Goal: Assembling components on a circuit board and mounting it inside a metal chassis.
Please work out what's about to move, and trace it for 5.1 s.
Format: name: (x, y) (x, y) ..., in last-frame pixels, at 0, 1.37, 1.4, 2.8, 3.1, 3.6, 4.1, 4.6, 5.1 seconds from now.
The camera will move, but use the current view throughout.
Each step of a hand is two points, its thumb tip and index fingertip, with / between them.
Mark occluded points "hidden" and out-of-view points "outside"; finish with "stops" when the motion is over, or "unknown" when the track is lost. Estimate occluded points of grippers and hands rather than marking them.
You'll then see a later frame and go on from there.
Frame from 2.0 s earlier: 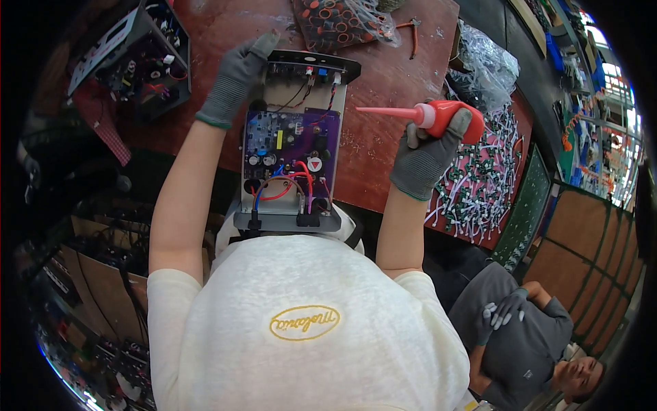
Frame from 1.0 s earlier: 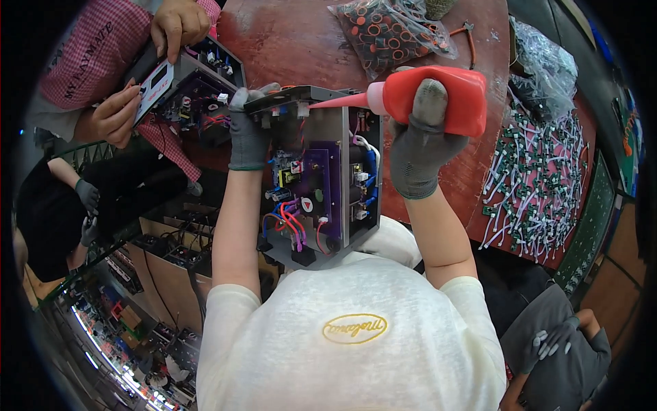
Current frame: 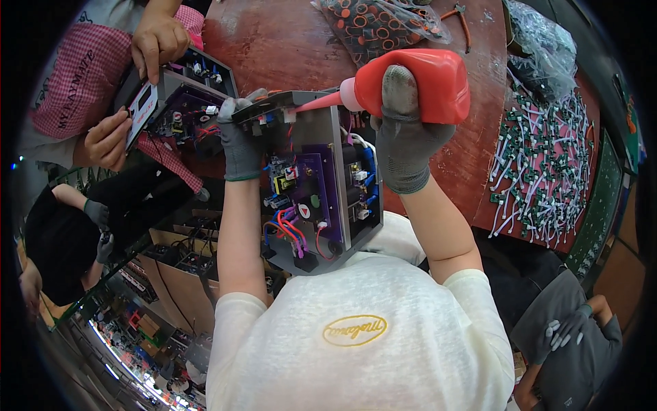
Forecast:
metal chassis with purple circuit board: (313, 180) (311, 181) (312, 181) (349, 164) (351, 163) (356, 156) (364, 156) (444, 203) (509, 285)
red glue bottle: (408, 87) (430, 92) (430, 92) (476, 81) (482, 71) (476, 84) stops
left hand: (227, 104)/(247, 98) (219, 103)/(248, 92) (221, 102)/(248, 95) (279, 76)/(296, 70) (269, 171)/(272, 148) (321, 258)/(317, 215) (352, 230)/(347, 209) (368, 235)/(377, 229) (439, 298)/(455, 279)
right hand: (383, 74)/(390, 66) (411, 88)/(417, 75) (408, 86)/(415, 74) (485, 81)/(481, 69) (479, 79)/(471, 72) (438, 68)/(427, 49) (413, 89)/(392, 78) (530, 205)/(527, 186) (562, 313)/(568, 299)

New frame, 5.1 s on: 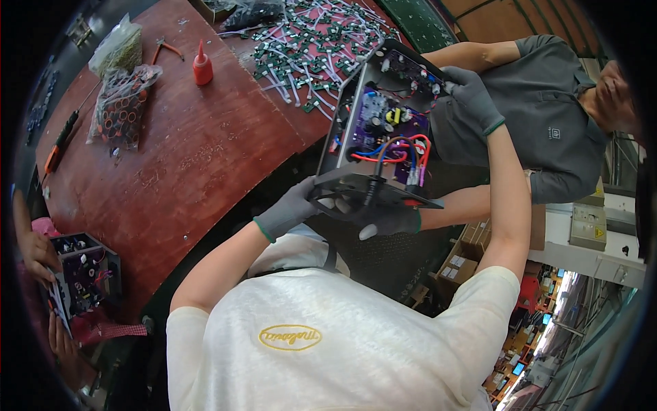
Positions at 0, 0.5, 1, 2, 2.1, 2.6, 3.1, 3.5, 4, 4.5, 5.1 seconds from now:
metal chassis with purple circuit board: (385, 132) (431, 126) hidden hidden hidden hidden hidden hidden hidden hidden hidden
red glue bottle: (202, 68) (202, 68) (202, 68) (202, 68) (202, 68) (201, 69) (161, 92) (158, 92) (158, 90) (164, 87) (163, 84)
clear bag of black and orange knobs: (120, 108) (120, 108) (120, 108) (120, 108) (120, 108) (118, 103) (128, 117) stops
left hand: (334, 205)/(332, 180) (367, 208)/(372, 165) (233, 173)/(226, 156) (166, 237)/(163, 228) (164, 228)/(161, 220) (129, 105)/(125, 94) (126, 92)/(128, 94) (117, 89)/(125, 90) (116, 102)/(125, 91) (120, 100)/(127, 95) (130, 105)/(134, 103)
right hand: (445, 84)/(434, 72) (497, 73)/(490, 58) (155, 87)/(121, 99) (169, 139)/(167, 137) (183, 113)/(186, 107) (196, 85)/(209, 61) (169, 109)/(168, 87) (168, 109)/(167, 87) (170, 109)/(169, 88) (178, 107)/(174, 86) unknown

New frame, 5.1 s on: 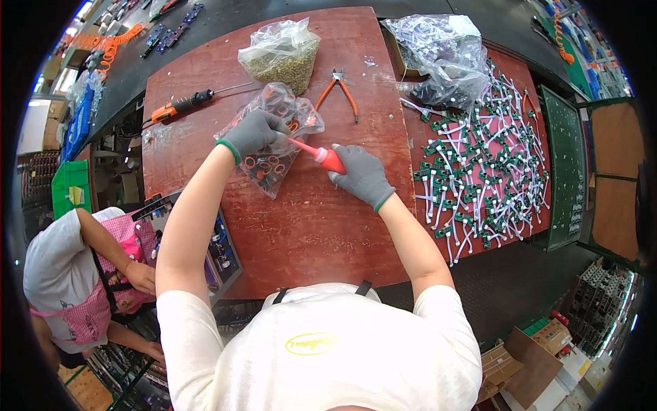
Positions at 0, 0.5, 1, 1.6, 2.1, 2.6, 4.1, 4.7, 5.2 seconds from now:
red glue bottle: (331, 159) (332, 158) (332, 155) (356, 149) (389, 128) (377, 134) stops
metal chassis with purple circuit board: (214, 247) (214, 247) (214, 247) (214, 247) (214, 247) (193, 222) (308, 259) (305, 261) (302, 261)
left hand: (281, 140)/(286, 136) (286, 135)/(285, 138) (286, 132)/(286, 134) (279, 130)/(285, 129) (206, 247)/(199, 237) (181, 304)/(176, 293) (303, 334)/(297, 327) stops

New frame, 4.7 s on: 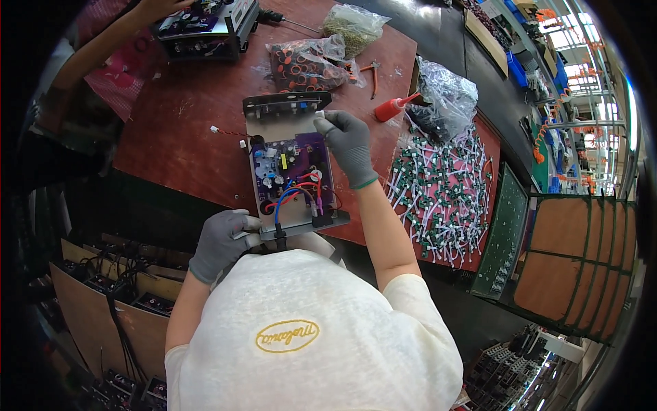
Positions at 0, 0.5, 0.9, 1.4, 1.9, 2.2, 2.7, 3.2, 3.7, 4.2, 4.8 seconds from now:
left hand: (258, 241)/(257, 227) (258, 240)/(257, 226) (259, 240)/(255, 228) (259, 240)/(257, 227) (259, 242)/(256, 227) (254, 209)/(251, 191) (237, 131)/(242, 122) (249, 146)/(255, 128) (264, 152)/(268, 138) (241, 141)/(245, 133) (272, 118)/(271, 83)
right hand: (320, 118)/(319, 120) (314, 115)/(323, 121) (312, 115)/(322, 121) (319, 114)/(331, 96) (315, 115)/(322, 85) (313, 107)/(315, 85) (284, 151)/(272, 140) (267, 147)/(266, 140) (274, 126)/(266, 120) (305, 113)/(304, 118) (302, 127)/(313, 132)

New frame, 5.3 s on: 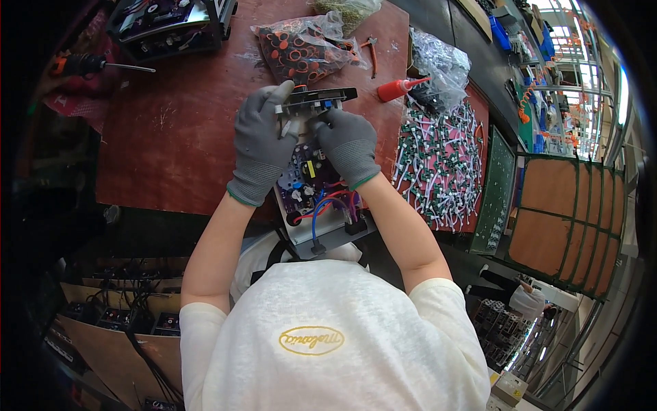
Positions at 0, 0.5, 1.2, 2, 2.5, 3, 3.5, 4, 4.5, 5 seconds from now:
left hand: (288, 119)/(289, 83) (295, 122)/(291, 87) (304, 112)/(291, 85) (303, 109)/(286, 84) (285, 145)/(267, 123) (298, 148)/(286, 135) (286, 145)/(291, 122) (282, 139)/(286, 126) (301, 136)/(304, 120) (297, 114)/(295, 91)
right hand: (315, 123)/(325, 127) (314, 123)/(323, 126) (330, 117)/(355, 83) (317, 111)/(340, 78) (307, 137)/(304, 120) (290, 143)/(285, 129) (316, 136)/(315, 128) (327, 116)/(322, 112) (308, 139)/(307, 132) (318, 116)/(317, 124)

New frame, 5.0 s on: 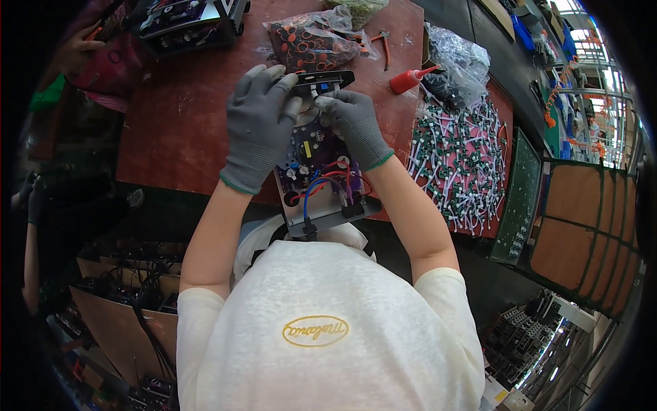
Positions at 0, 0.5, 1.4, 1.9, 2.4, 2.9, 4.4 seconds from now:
left hand: (293, 96)/(290, 75) (306, 96)/(298, 70) (308, 90)/(300, 71) (298, 89)/(297, 70) (303, 93)/(300, 71) (251, 112)/(253, 104) (273, 115)/(258, 80)
right hand: (319, 100)/(318, 108) (322, 95)/(317, 103) (316, 100)/(323, 104) (316, 96)/(314, 103) (317, 95)/(314, 99) (308, 122)/(308, 113) (283, 112)/(283, 115)

